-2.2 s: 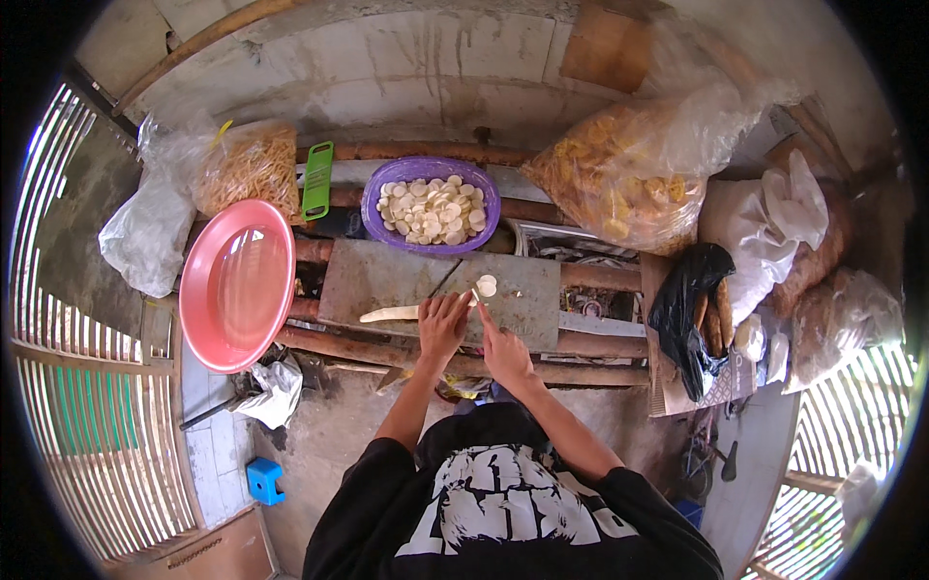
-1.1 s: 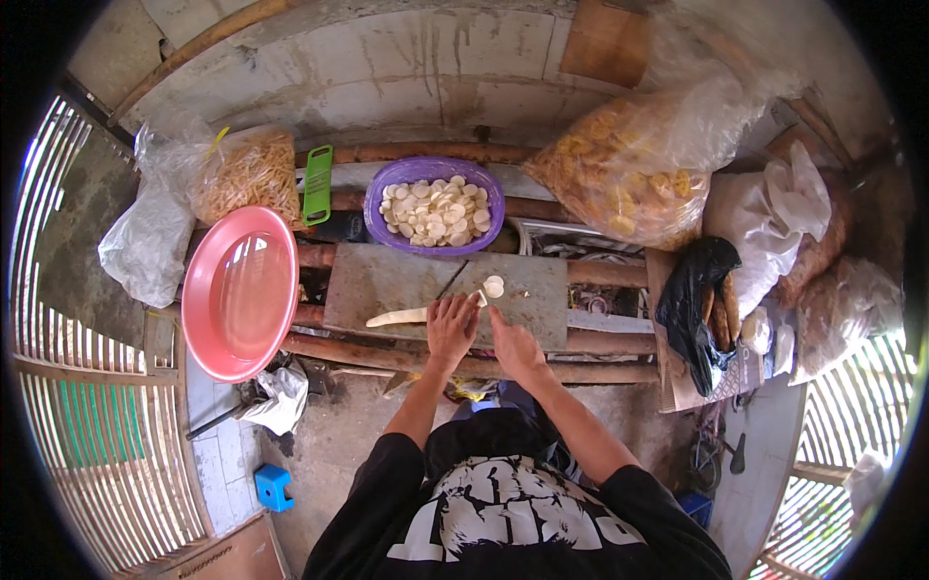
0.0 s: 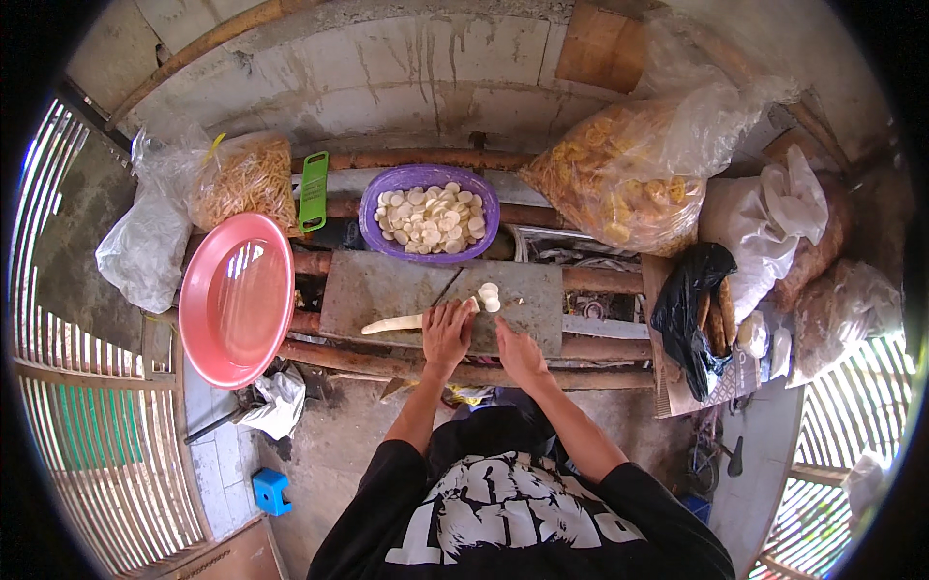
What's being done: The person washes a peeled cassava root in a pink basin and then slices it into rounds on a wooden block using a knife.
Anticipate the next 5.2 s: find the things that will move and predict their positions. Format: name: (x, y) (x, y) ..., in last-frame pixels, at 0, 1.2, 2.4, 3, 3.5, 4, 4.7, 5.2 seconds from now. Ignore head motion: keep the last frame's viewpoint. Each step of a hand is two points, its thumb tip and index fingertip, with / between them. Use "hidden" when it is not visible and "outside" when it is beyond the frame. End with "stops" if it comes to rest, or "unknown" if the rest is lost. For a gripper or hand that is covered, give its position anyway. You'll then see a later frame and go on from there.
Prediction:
right hand: (500, 340)/(499, 324) (488, 338)/(492, 318) (496, 336)/(501, 331) (487, 335)/(494, 330) (490, 331)/(493, 326) stops

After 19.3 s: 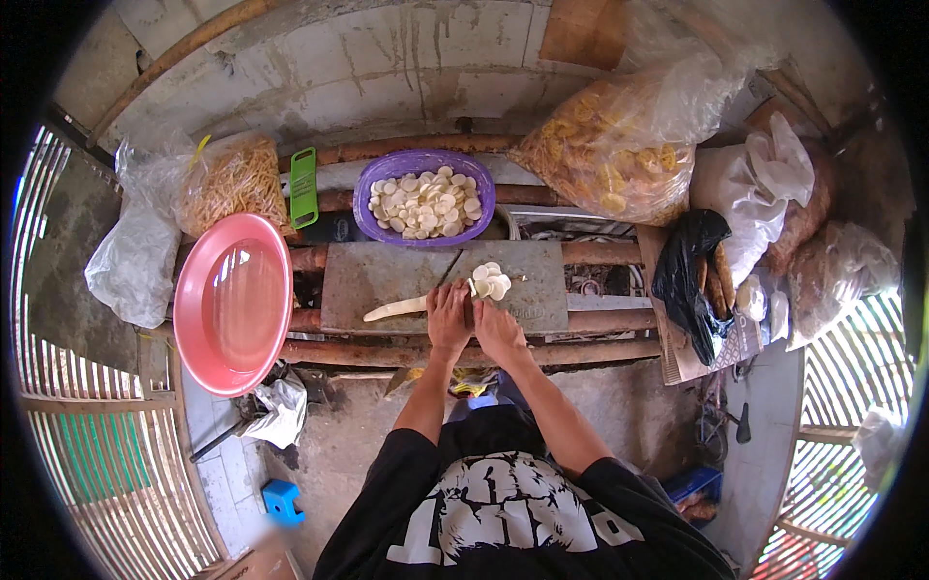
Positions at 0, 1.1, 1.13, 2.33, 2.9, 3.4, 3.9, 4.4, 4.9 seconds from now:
green-handled knife: (475, 294) (479, 300) (478, 300) (478, 302) (481, 301) (486, 310) (474, 297) (477, 303) (480, 305)
right hand: (477, 309)/(485, 316) (490, 320)/(494, 329) (490, 321)/(494, 330) (481, 317)/(484, 321) (483, 319)/(488, 321) (490, 327)/(495, 332) (473, 313)/(479, 317) (476, 318)/(484, 316) (480, 323)/(487, 325)

